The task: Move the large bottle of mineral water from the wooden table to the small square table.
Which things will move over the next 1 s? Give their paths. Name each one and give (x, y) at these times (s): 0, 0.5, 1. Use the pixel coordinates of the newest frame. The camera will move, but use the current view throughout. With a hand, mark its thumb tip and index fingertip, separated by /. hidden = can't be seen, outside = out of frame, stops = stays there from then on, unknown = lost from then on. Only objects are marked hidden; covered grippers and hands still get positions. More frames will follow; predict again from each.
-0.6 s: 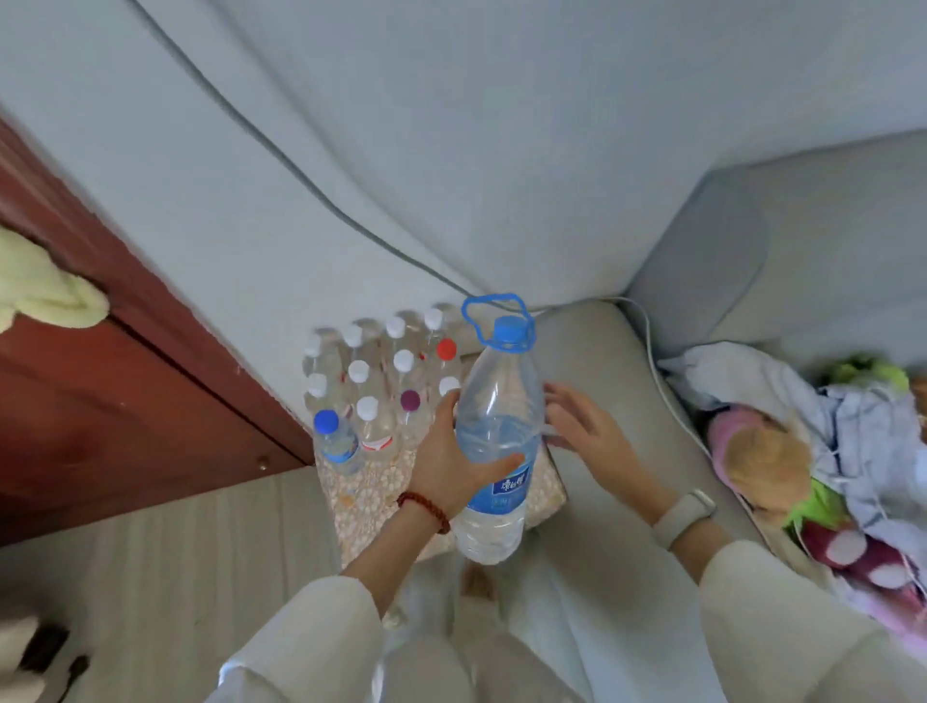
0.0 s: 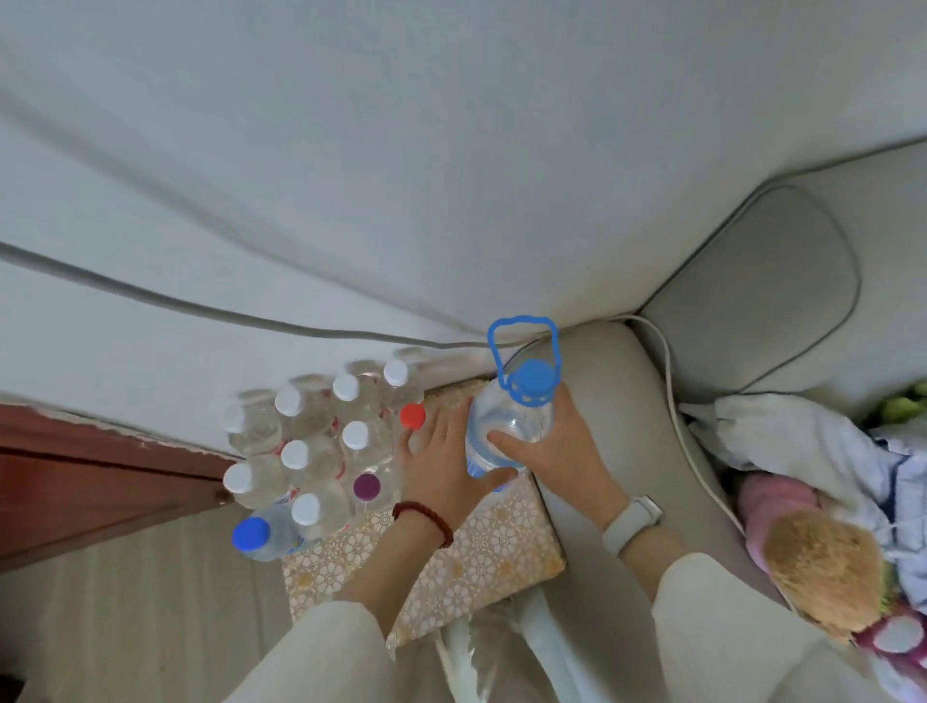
large water bottle with blue cap and handle: (510, 423) (483, 406) (476, 390)
left hand: (520, 462)/(475, 390) (434, 432)/(416, 404) (428, 435)/(412, 400)
right hand: (479, 431)/(515, 386) (460, 423)/(489, 369) (455, 413)/(491, 357)

